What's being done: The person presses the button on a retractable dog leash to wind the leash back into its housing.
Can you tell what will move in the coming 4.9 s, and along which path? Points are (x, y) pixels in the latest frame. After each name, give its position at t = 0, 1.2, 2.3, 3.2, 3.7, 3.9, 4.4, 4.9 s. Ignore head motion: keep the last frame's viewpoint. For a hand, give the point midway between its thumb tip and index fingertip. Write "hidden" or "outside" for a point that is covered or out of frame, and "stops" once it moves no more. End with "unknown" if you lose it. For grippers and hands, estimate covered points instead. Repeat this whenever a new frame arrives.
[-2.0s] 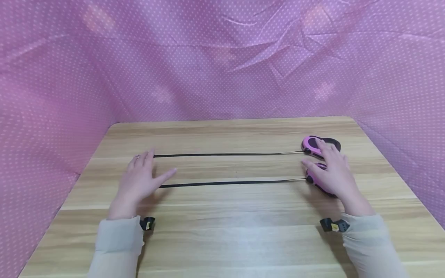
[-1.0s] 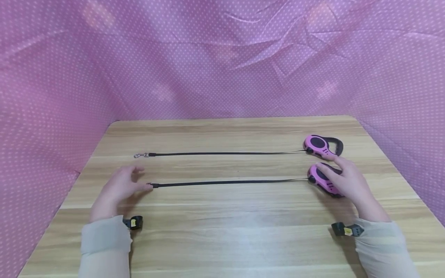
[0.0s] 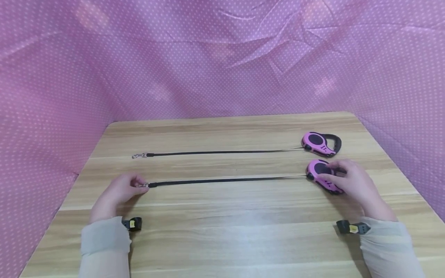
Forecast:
pink and black retractable dog leash: (323, 175) (323, 172) (324, 172) (319, 166) (321, 164) stops
left hand: (144, 188) (144, 188) (145, 183) (139, 173) (139, 171) (139, 170) (140, 166) (142, 163)
right hand: (319, 170) (319, 177) (324, 187) (318, 183) (322, 178) stops

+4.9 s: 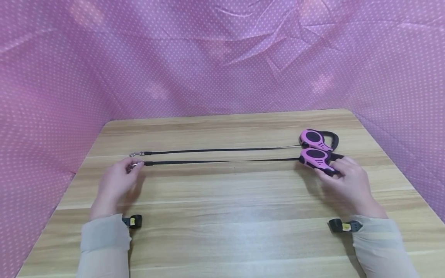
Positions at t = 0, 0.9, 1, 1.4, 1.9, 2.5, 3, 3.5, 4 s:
pink and black retractable dog leash: (318, 158) (319, 152) (318, 150) (317, 144) (313, 144) (309, 145) (307, 145) stops
left hand: (140, 162) (143, 163) (144, 163) (146, 163) (147, 161) (148, 161) (149, 159) (150, 159) (153, 159)
right hand: (321, 176) (323, 169) (323, 167) (321, 161) (317, 159) (311, 158) (309, 159) stops

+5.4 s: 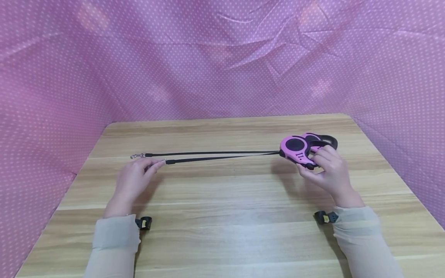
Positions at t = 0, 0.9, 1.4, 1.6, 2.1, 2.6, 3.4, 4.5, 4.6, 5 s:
pink and black retractable dog leash: (299, 150) (296, 151) (294, 151) (293, 152) (291, 153) (289, 154) (286, 155) (282, 156) stops
left hand: (160, 163) (164, 165) (167, 165) (168, 165) (171, 166) (175, 167) (180, 167) (188, 169) (188, 170) (192, 171)
right hand: (302, 164) (301, 167) (299, 167) (299, 168) (297, 169) (295, 170) (293, 171) (291, 174) stops

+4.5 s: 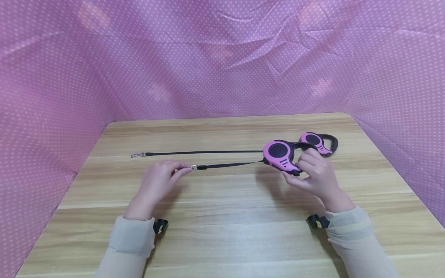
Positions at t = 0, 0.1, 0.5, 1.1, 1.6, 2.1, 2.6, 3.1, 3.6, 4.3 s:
pink and black retractable dog leash: (282, 155) (282, 155) (280, 157) (277, 158) (273, 159) (269, 162) (266, 163) (260, 165) (255, 169) (253, 171)
left hand: (188, 168) (188, 169) (192, 170) (196, 171) (199, 172) (204, 176) (208, 177) (211, 177) stops
right hand: (291, 173) (290, 173) (288, 174) (284, 174) (281, 176) (277, 179) (273, 181) (266, 182) (262, 187) (258, 191)

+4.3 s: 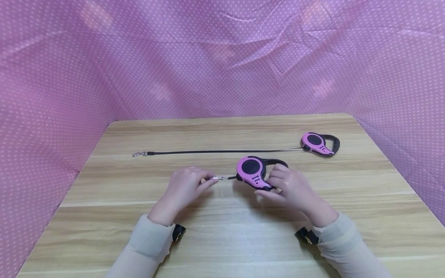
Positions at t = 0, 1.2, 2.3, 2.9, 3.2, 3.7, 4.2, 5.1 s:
pink and black retractable dog leash: (254, 171) (251, 179) (248, 183) stops
left hand: (213, 180) (213, 186) (210, 187) (208, 191) (207, 191) (206, 186) (197, 174) (168, 161)
right hand: (259, 191) (257, 199) (257, 199) (256, 203) (257, 202) (260, 195) (277, 177) (303, 163)

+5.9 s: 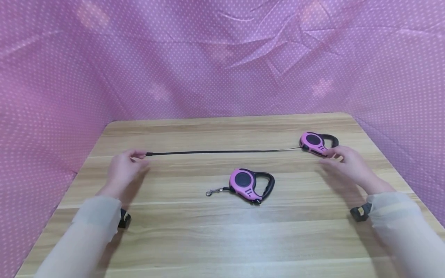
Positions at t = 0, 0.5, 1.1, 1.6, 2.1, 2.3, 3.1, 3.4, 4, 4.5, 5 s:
left hand: (145, 157) (140, 156) (139, 153) (140, 156) (141, 159) (141, 159) (137, 156) (136, 156) (136, 154) (135, 152) (136, 149)

